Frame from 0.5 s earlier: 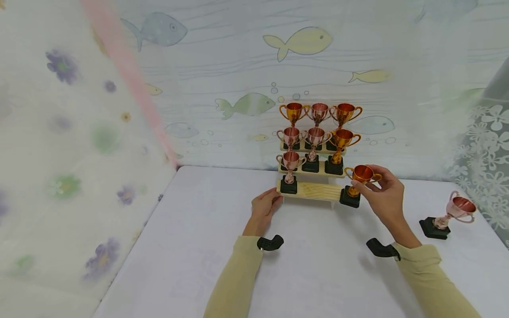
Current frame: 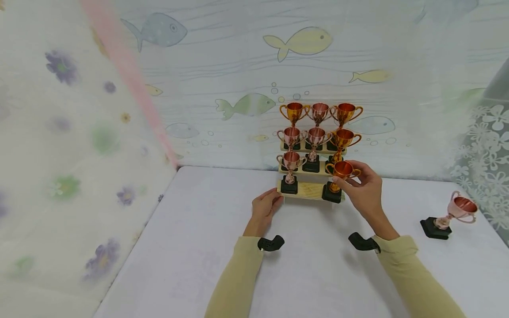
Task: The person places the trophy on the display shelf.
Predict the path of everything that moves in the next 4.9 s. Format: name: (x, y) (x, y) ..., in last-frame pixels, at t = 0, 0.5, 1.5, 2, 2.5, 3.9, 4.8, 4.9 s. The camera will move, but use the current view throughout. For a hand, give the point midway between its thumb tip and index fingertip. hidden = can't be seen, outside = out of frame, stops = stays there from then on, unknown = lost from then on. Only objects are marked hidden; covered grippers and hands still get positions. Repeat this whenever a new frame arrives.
small gold trophy with black base: (339, 180) (324, 176) (311, 172) stops
right hand: (337, 170) (322, 164) (309, 160) (308, 160) (307, 160) (410, 179) (457, 193) (456, 195)

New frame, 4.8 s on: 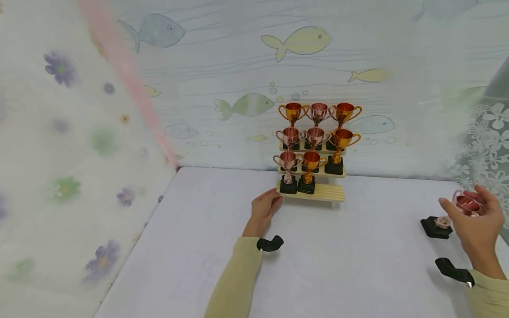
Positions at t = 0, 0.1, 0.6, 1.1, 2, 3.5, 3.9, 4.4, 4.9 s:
small rose-pink trophy with black base: (453, 216) (453, 216) (454, 218) (446, 218) (404, 206) (335, 180) (328, 176) (332, 175) (334, 176)
right hand: (457, 193) (456, 195) (459, 203) (449, 205) (405, 200) (337, 170) (331, 167) (334, 166) (336, 166)

